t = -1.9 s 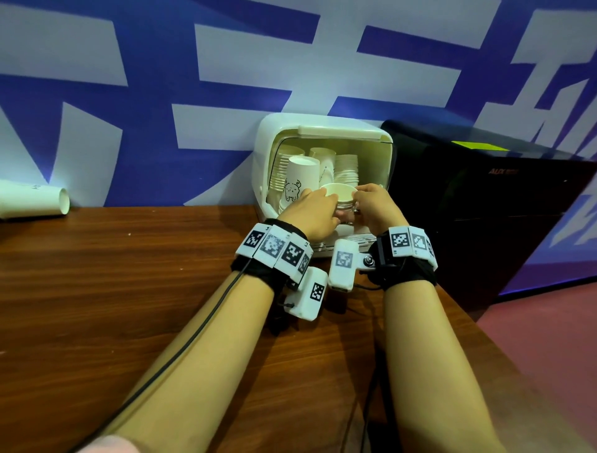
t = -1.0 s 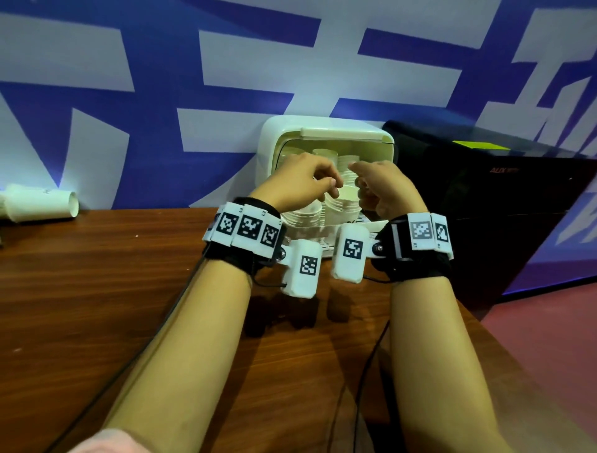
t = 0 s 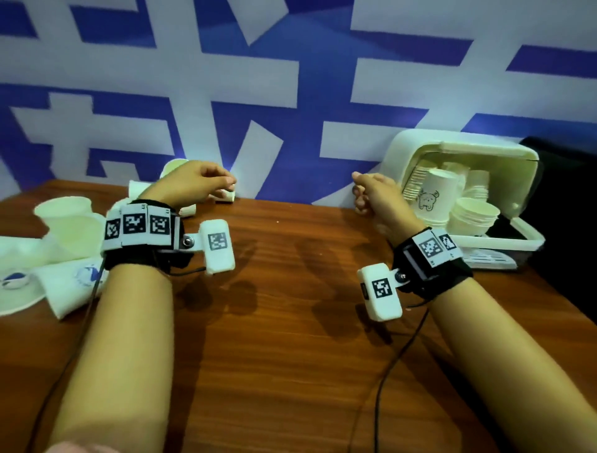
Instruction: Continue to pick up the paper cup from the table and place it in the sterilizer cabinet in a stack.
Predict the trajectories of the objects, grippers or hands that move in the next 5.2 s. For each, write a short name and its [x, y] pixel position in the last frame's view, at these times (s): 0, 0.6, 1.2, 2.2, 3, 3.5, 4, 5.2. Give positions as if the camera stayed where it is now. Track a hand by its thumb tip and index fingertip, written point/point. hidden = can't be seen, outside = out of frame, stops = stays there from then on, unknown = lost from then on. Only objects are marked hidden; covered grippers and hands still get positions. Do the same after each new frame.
white paper cup: hidden hidden hidden hidden [327, 201] [490, 170] [507, 177] [484, 210]
left hand: [234, 179]/[237, 182] [173, 198]/[160, 198] [168, 208]/[140, 195] [178, 214]/[168, 211] [314, 173]/[318, 178] [473, 164]/[480, 146] [499, 174]/[499, 149] [469, 220]/[468, 197]
right hand: [354, 173]/[361, 181] [227, 193]/[228, 197] [168, 216]/[173, 219] [173, 213]/[182, 223] [325, 203]/[331, 174] [491, 191]/[504, 145] [499, 198]/[522, 159] [473, 226]/[475, 213]

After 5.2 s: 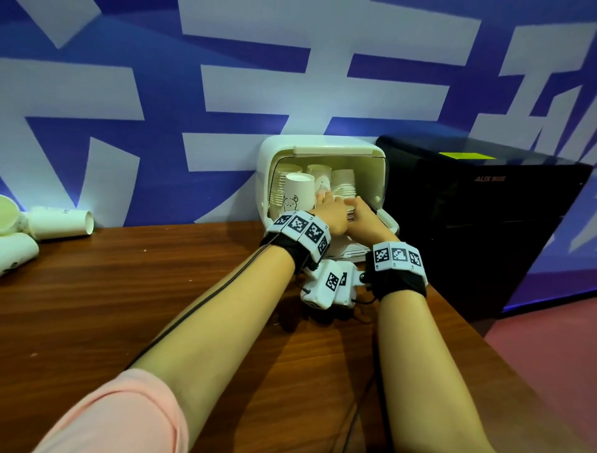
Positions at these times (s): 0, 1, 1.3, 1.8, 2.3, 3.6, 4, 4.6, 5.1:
white paper cup: outside outside outside outside outside [187, 268] [281, 197] [344, 175] [344, 193]
left hand: [331, 219]/[331, 197] [152, 199]/[172, 191] outside outside outside [177, 243]/[186, 255] [264, 184]/[269, 174] [326, 174]/[335, 148] [326, 181]/[329, 159]
right hand: [335, 224]/[339, 211] [170, 197]/[183, 187] [72, 225]/[83, 215] outside outside [170, 257]/[171, 262] [278, 181]/[280, 179] [359, 156]/[347, 174] [363, 170]/[352, 188]

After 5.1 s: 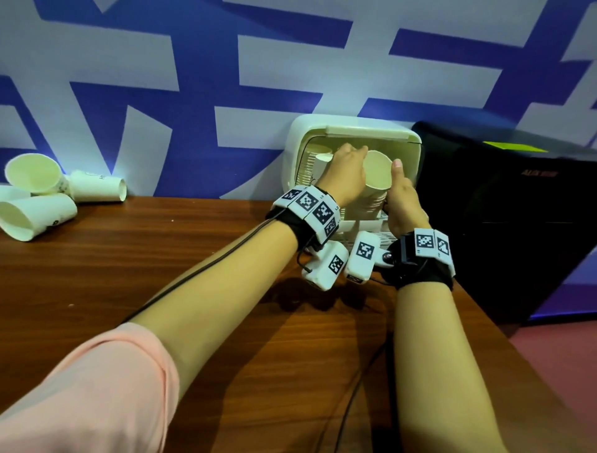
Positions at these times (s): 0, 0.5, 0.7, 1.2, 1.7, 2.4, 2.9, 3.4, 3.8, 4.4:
white paper cup: [374, 177] [376, 191] [373, 195] [370, 191] [369, 188] [361, 191] stops
left hand: [357, 164]/[363, 141] [367, 180]/[360, 183] [358, 194]/[354, 195] [357, 189]/[359, 187] [362, 188]/[357, 188] [304, 177]/[320, 181] [103, 151]/[127, 156] outside outside outside
right hand: [398, 154]/[383, 174] [382, 177]/[380, 179] [372, 185]/[374, 179] [372, 181]/[368, 180] [372, 178]/[371, 180] [346, 143]/[343, 140] [211, 144]/[203, 147] [40, 177]/[44, 180] outside outside

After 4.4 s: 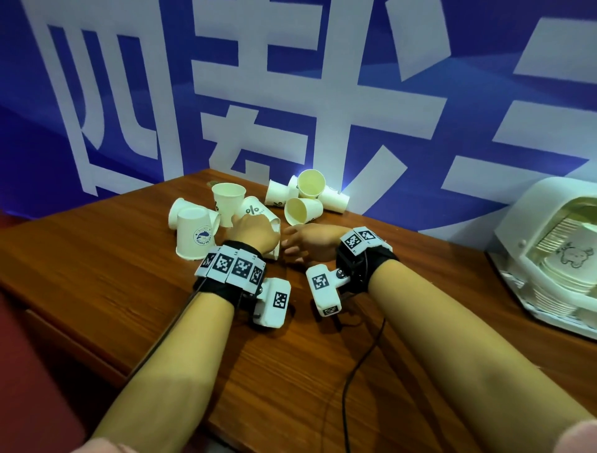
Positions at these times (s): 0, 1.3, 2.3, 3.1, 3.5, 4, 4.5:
white paper cup with blue logo: [272, 247] [510, 228] outside outside outside outside outside
left hand: [275, 231]/[258, 230] [493, 194]/[491, 207] outside outside outside outside outside
right hand: [283, 249]/[280, 243] [534, 186]/[491, 210] outside outside outside outside outside

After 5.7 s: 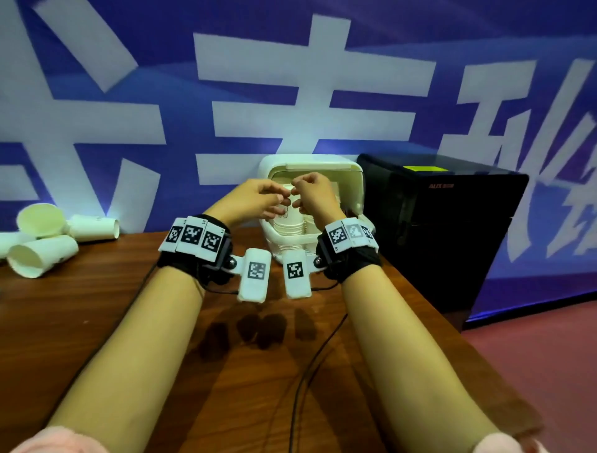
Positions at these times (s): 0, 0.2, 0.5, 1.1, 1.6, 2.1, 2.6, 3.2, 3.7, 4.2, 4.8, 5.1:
white paper cup with blue logo: hidden hidden outside outside outside outside [39, 303] [281, 217] [348, 196] [353, 203] [348, 205] [344, 211]
left hand: [281, 197]/[290, 195] [247, 194]/[256, 192] [139, 208]/[153, 207] outside outside outside [65, 279]/[66, 279] [293, 212]/[276, 199] [348, 213]/[342, 193] [350, 226]/[347, 204] [349, 226]/[345, 205] [349, 228]/[345, 208]
right hand: [298, 182]/[294, 182] [267, 183]/[261, 188] [180, 195]/[174, 202] outside outside outside [48, 301]/[58, 267] [284, 221]/[290, 196] [350, 198]/[365, 184] [354, 206]/[374, 194] [350, 209]/[367, 199] [341, 218]/[359, 214]

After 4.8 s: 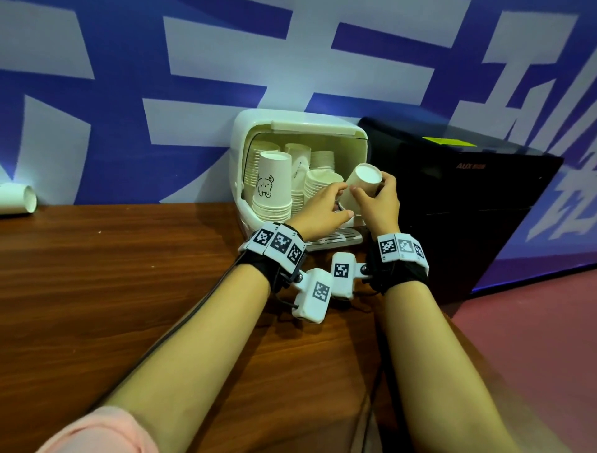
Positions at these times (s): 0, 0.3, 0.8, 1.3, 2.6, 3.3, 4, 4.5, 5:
white paper cup with blue logo: [360, 188] [354, 196] [354, 205] [316, 237] stops
white paper cup with blue mark: hidden hidden hidden hidden hidden outside [30, 220] [319, 166] [364, 168]
left hand: [351, 212]/[346, 183] [352, 215]/[346, 187] [348, 223]/[347, 194] [310, 185]/[323, 166] unknown
right hand: [351, 188]/[373, 177] [339, 199]/[360, 195] [344, 203]/[359, 194] [312, 171]/[317, 163] outside outside [20, 191]/[44, 210] [310, 173]/[325, 137] [350, 184]/[358, 143]

